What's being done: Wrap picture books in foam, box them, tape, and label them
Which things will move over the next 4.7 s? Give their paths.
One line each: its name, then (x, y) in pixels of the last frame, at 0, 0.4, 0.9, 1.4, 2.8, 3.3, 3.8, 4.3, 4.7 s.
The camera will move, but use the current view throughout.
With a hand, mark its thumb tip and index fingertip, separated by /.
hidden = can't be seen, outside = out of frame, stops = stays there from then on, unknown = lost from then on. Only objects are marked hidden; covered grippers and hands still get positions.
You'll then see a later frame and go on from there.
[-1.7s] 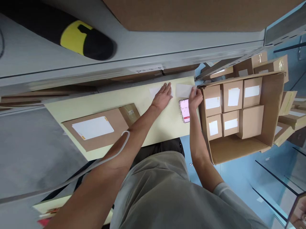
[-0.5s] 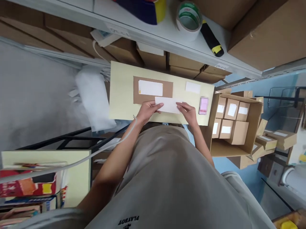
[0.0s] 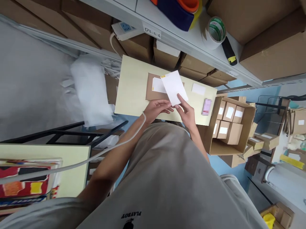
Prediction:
white adhesive label: (174, 88) (170, 83) (168, 83) (153, 96) (157, 100) (161, 103) (162, 110) (168, 103) (166, 103)
label backing paper: hidden hidden hidden hidden hidden (137, 89) (63, 50) hidden hidden
left hand: (173, 103)/(171, 105) (168, 104)/(166, 105) (164, 104)/(161, 105) (163, 109)/(161, 109) (155, 108)/(154, 109) (115, 87)/(113, 86) (83, 61)/(60, 46) (165, 114)/(163, 109) (161, 108)/(159, 108)
right hand: (174, 105)/(175, 94) (170, 103)/(171, 89) (165, 105)/(171, 89) (161, 109)/(164, 102) (158, 109)/(158, 112) (174, 110)/(174, 113) (170, 111)/(171, 115) (171, 107)/(170, 109) (165, 110)/(165, 109)

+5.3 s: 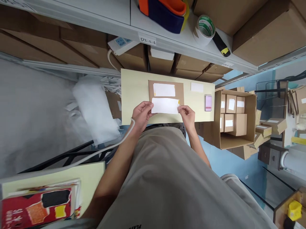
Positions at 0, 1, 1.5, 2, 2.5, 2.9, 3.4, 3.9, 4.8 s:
white adhesive label: (165, 106) (165, 93) (164, 90) stops
left hand: (154, 104)/(150, 107) (154, 92)/(153, 93) (153, 89)/(153, 90) (153, 90)/(153, 91) (153, 90)/(154, 91) (153, 90)/(154, 91) (153, 90)/(154, 91) (157, 89)/(150, 90) (163, 95)/(158, 83)
right hand: (178, 107)/(178, 109) (175, 93)/(175, 96) (174, 90)/(174, 92) (174, 90)/(174, 93) (174, 91)/(174, 93) (174, 91)/(174, 93) (174, 91)/(173, 92) (174, 88)/(176, 90) (167, 96)/(171, 88)

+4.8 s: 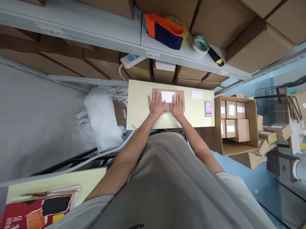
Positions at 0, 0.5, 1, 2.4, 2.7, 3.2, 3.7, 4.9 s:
white adhesive label: (167, 97) (167, 97) (167, 97) hidden hidden (247, 146) (246, 140) hidden
flat taped cardboard box: (168, 100) (168, 100) (168, 100) (202, 128) (226, 149) (247, 153) (245, 146) (236, 142)
left hand: (165, 101)/(161, 91) (164, 109)/(158, 99) (161, 116)/(147, 105) (193, 130)/(191, 123) (220, 151)/(218, 143) (248, 171)/(243, 163) (246, 160)/(241, 155) (233, 144)/(231, 144)
right hand: (169, 102)/(172, 95) (171, 107)/(176, 99) (182, 110)/(185, 108) (220, 135)/(219, 133) (242, 159)/(239, 158) (256, 157)/(257, 156) (254, 146)/(254, 145) (244, 141)/(244, 141)

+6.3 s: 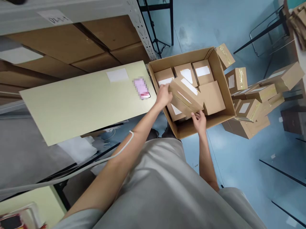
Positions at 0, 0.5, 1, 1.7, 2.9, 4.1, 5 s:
white adhesive label: (189, 87) (166, 73) stops
flat taped cardboard box: (185, 97) (164, 78) stops
left hand: (171, 94)/(171, 87) (155, 112)/(155, 106) (136, 125)/(137, 119) (24, 195)/(20, 191) outside outside outside
right hand: (190, 112)/(193, 108) (171, 101)/(175, 99) unknown

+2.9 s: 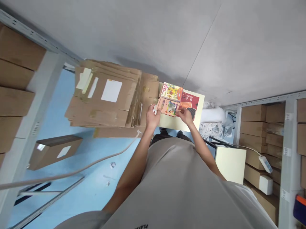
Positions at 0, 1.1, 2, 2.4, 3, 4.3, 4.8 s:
small yellow picture book with blue back: (172, 92) (176, 96) (229, 174) (245, 198) (249, 203) (251, 203) (243, 201)
peach-colored picture book: (168, 107) (167, 91) (167, 91) hidden hidden hidden hidden
left hand: (160, 110)/(157, 105) (174, 105)/(174, 99) (234, 173)/(229, 170) (250, 203)/(242, 196) (251, 204)/(248, 199) (250, 211)/(248, 207) (249, 204)/(239, 194)
right hand: (176, 111)/(178, 112) (183, 96)/(182, 103) (230, 188)/(226, 183) (245, 209)/(240, 205) (252, 217)/(245, 211) (254, 208)/(248, 201) (253, 213)/(243, 201)

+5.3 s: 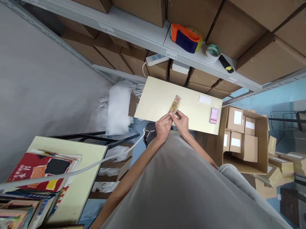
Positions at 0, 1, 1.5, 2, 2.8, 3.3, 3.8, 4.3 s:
left hand: (176, 117)/(175, 114) (172, 112)/(170, 111) (168, 110)/(169, 111) (174, 114)/(175, 112) (169, 110)/(166, 111) (179, 116)/(177, 111) (167, 113)/(167, 110) (165, 115)/(162, 110)
right hand: (169, 112)/(170, 110) (173, 110)/(173, 109) (180, 107)/(177, 110) (174, 109)/(175, 108) (182, 107)/(183, 105) (181, 108)/(179, 109) (177, 114)/(176, 112) (181, 114)/(180, 107)

